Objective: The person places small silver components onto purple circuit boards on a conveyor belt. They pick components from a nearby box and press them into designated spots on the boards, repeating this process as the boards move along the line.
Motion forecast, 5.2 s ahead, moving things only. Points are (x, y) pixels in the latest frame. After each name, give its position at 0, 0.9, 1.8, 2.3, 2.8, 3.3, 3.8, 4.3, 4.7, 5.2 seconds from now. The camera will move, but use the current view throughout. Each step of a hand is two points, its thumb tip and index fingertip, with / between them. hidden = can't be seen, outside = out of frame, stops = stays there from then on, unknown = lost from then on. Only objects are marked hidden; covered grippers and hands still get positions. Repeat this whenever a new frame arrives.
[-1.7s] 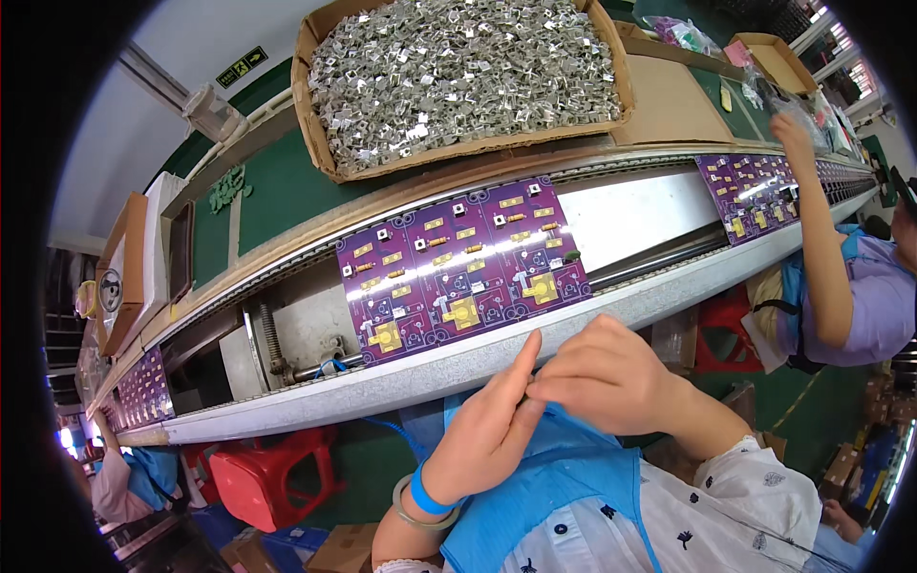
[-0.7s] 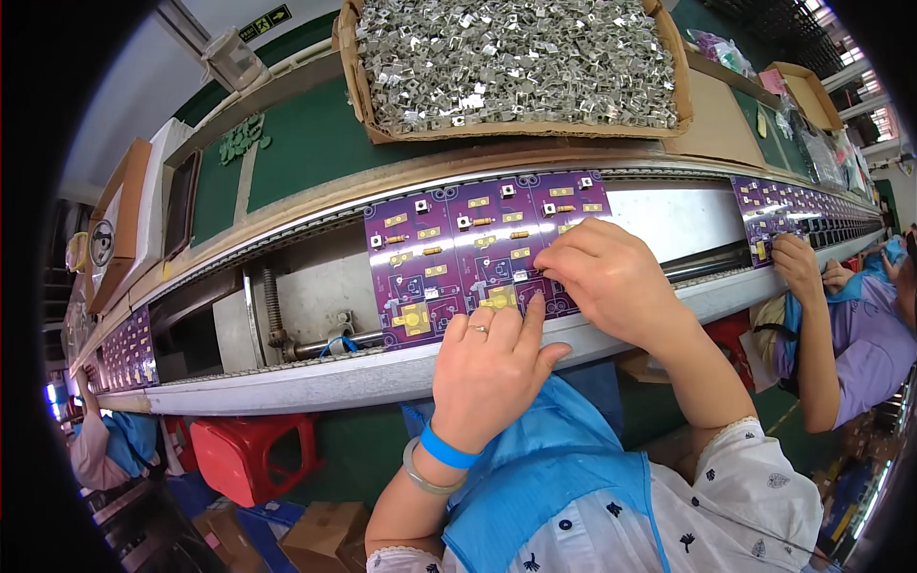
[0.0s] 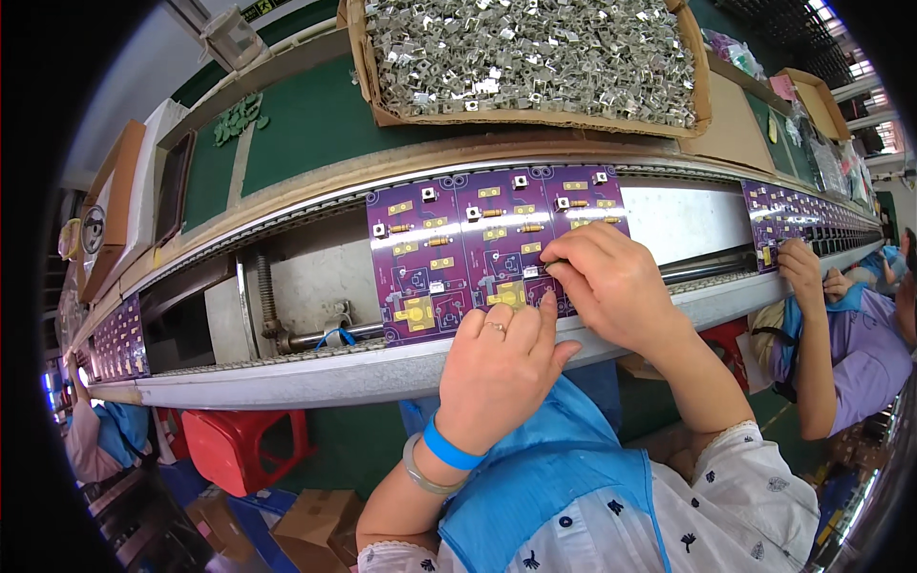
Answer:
purple circuit board panel: (497, 251) (497, 251) (497, 251) (497, 251) (497, 251) (497, 251) (497, 251) (543, 228) (668, 228) (707, 229)
green disc component: (549, 265) (726, 257) stops
green disc component: hidden hidden (473, 284) (465, 279) (461, 275) (458, 283) (521, 222) stops
left hand: (568, 349)/(553, 301) (570, 345)/(560, 291) (488, 383)/(459, 337) (491, 361)/(460, 322) (495, 360)/(462, 321) (492, 359)/(462, 321) (450, 381)/(419, 339) (361, 382)/(348, 333) (357, 371)/(347, 329) (351, 363)/(340, 326)
right hand: (558, 268)/(556, 258) (560, 277)/(547, 250) (489, 290)/(473, 273) (482, 280)/(468, 269) (474, 278)/(468, 266) (473, 288)/(461, 272) (469, 276)/(453, 254) (377, 345)/(410, 315) (506, 304)/(540, 283) (547, 285)/(578, 273)

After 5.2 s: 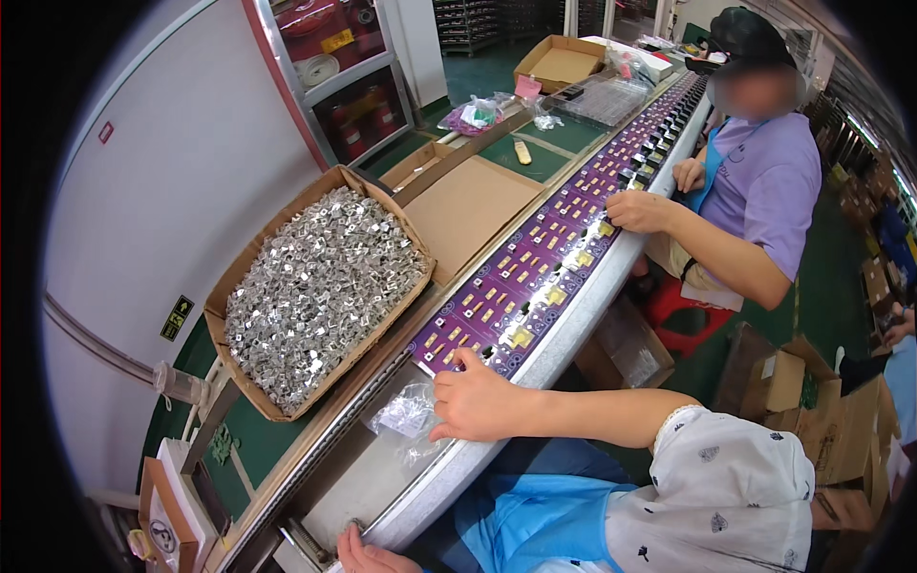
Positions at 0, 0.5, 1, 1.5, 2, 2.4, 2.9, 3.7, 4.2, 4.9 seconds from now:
purple circuit board panel: outside outside outside outside outside outside outside outside (311, 513) (370, 435)
left hand: (364, 546)/(353, 530) (374, 543)/(363, 526) (374, 538)/(367, 525) (374, 538)/(370, 528) (384, 537)/(372, 527) (404, 527)/(379, 521) outside outside (394, 548)/(366, 530) (414, 423)/(399, 395)
right hand: (435, 440)/(454, 415) (425, 477)/(440, 454) (423, 477)/(441, 456) (422, 473)/(437, 453) (433, 465)/(439, 446) (451, 434)/(453, 426) (450, 424)/(456, 417) (440, 451)/(447, 440) (432, 443)/(431, 436) (344, 317)/(341, 309)

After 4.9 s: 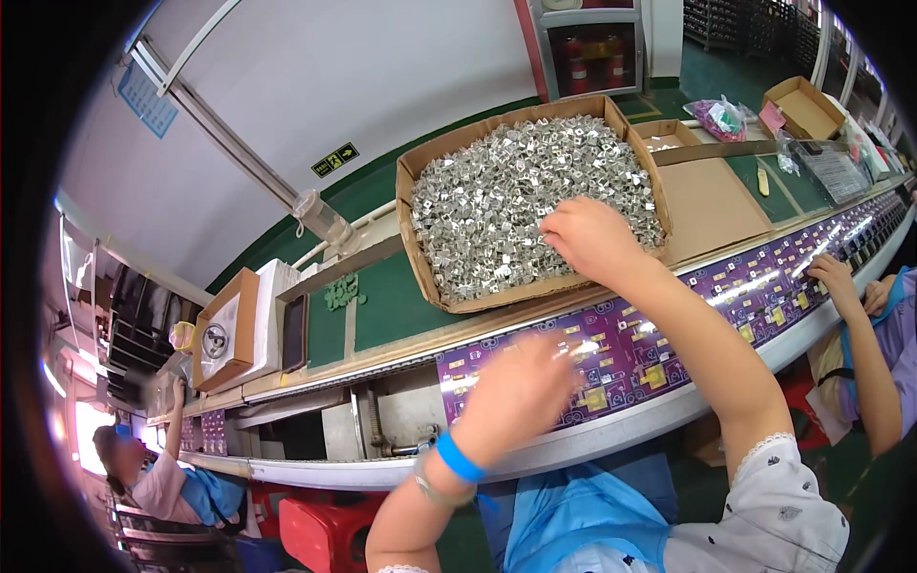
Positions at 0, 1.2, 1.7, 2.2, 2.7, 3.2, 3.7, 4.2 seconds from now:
small silver terminal: (543, 229) (588, 325) (579, 319) (582, 320) (577, 320) (584, 320) stops
small silver terminal: hidden (538, 272) (551, 343) (558, 344) (562, 342) (565, 345) (556, 346) (556, 346)
small silver terminal: hidden hidden hidden hidden hidden hidden (533, 260) (487, 290)
left hand: (574, 380)/(576, 347) (536, 281)/(536, 265) (545, 355)/(552, 326) (553, 354)/(562, 326) (556, 355)/(564, 331) (564, 354)/(561, 343) (540, 269)/(523, 267) (481, 301)/(485, 289)
right hand: (550, 242)/(550, 233) (597, 322)/(588, 317) (593, 324)/(584, 315) (593, 324)/(583, 313) (589, 328)/(579, 314) (585, 304)/(581, 294) (557, 250)/(551, 246) (554, 239)/(554, 236)

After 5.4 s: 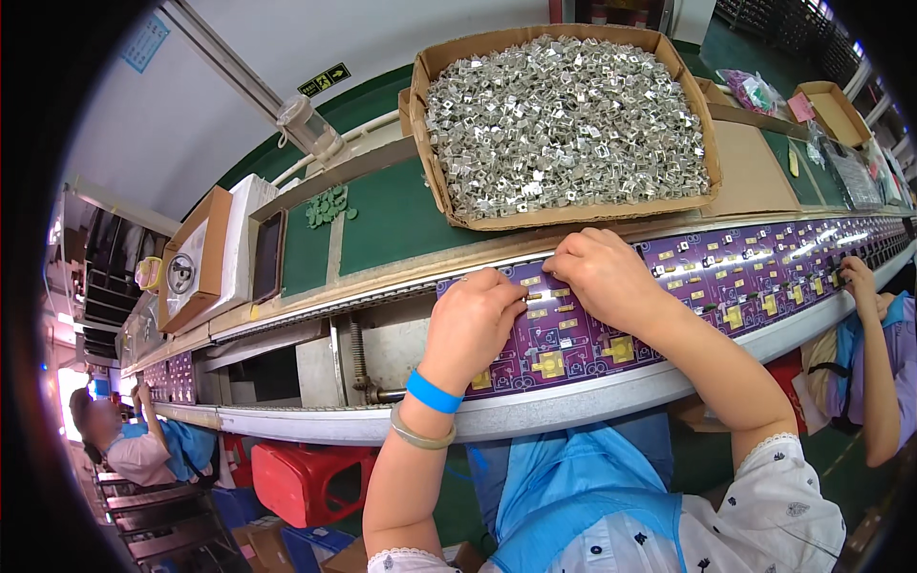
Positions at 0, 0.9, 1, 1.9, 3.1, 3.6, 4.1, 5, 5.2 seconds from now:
small silver terminal: hidden hidden hidden (573, 149) (479, 285) (479, 287) (478, 289) (486, 286) hidden
small silver terminal: hidden hidden hidden (541, 160) (455, 307) (455, 308) (450, 311) stops
left hand: (521, 305)/(519, 292) (518, 304)/(517, 290) (519, 307)/(517, 289) (540, 170)/(530, 159) (451, 318)/(459, 294) (450, 316)/(455, 301) (446, 320)/(450, 307) (380, 221)/(374, 201) (372, 217)/(364, 203)
right hand: (570, 279)/(553, 270) (565, 277)/(548, 269) (561, 278)/(546, 267) (578, 156)/(574, 141) (494, 287)/(488, 280) (492, 289)/(493, 285) (492, 288)/(491, 285) (502, 298)/(501, 288) (497, 302)/(498, 295)

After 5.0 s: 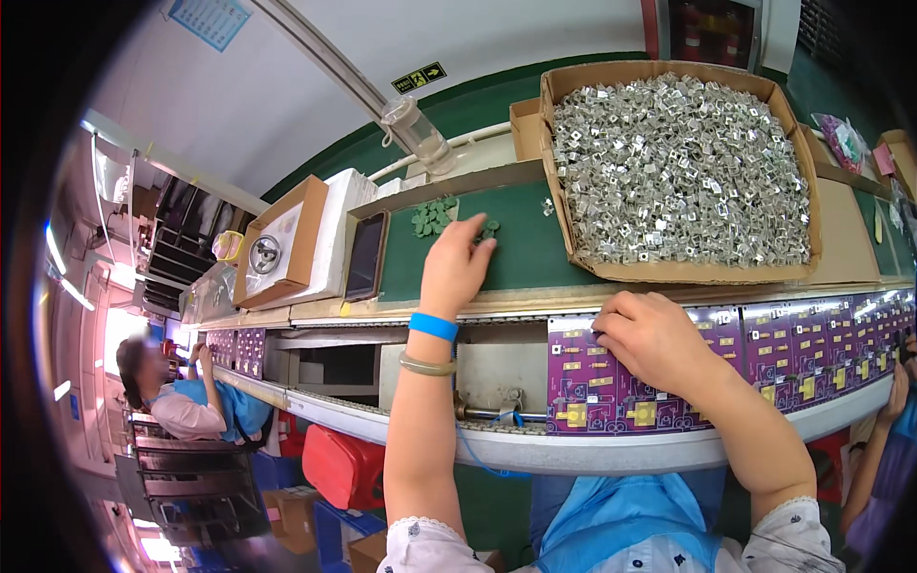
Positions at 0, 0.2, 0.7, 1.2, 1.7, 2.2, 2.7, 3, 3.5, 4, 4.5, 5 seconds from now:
green disc component: hidden hidden hidden hidden hidden hidden (670, 480) (750, 397) (731, 378) stops
left hand: (488, 241)/(482, 219) (480, 236)/(471, 220) (458, 226)/(457, 227) (471, 221)/(455, 222) (467, 220)/(456, 222) (511, 356)/(535, 363) (637, 483)/(657, 480) (674, 492)/(677, 504) (723, 445)/(720, 413) stops
right hand: (606, 343)/(606, 332) (601, 345)/(603, 339) (582, 334)/(586, 333) (604, 341)/(602, 336) (600, 347)/(606, 344) (584, 410)/(585, 379) (682, 486)/(683, 474) (754, 405)/(755, 387) (735, 385)/(736, 375) stops

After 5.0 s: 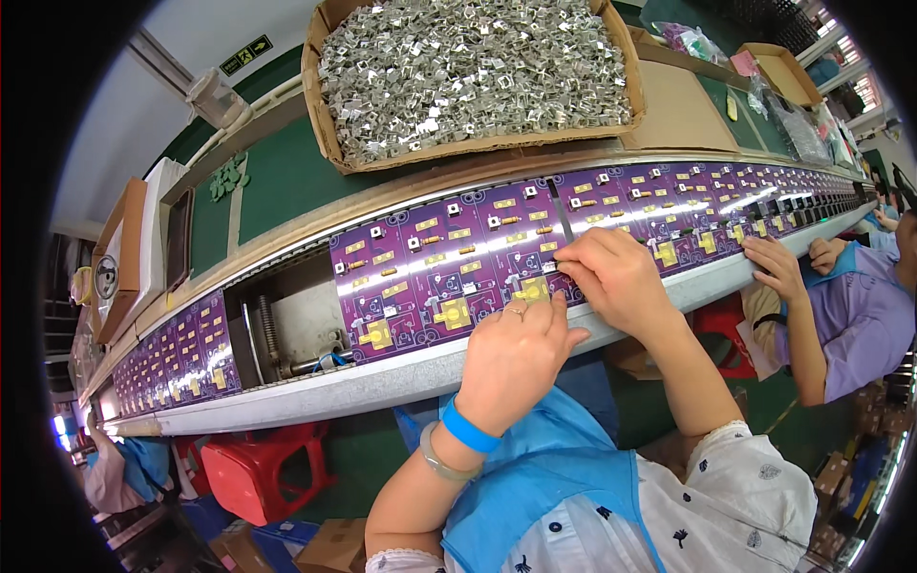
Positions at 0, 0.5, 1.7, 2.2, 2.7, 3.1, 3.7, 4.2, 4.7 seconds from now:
left hand: (579, 338)/(563, 300) (577, 325)/(568, 290) (518, 346)/(491, 309) (522, 347)/(494, 308) (523, 347)/(495, 309) (525, 348)/(498, 308) (518, 354)/(497, 313) (512, 341)/(492, 306) (404, 403)/(455, 343)
right hand: (568, 264)/(567, 258) (569, 258)/(562, 242) (507, 281)/(499, 273) (503, 278)/(501, 269) (499, 283)/(501, 272) (504, 279)/(507, 271) (495, 300)/(489, 282) (481, 289)/(485, 279) (474, 442)/(461, 433)

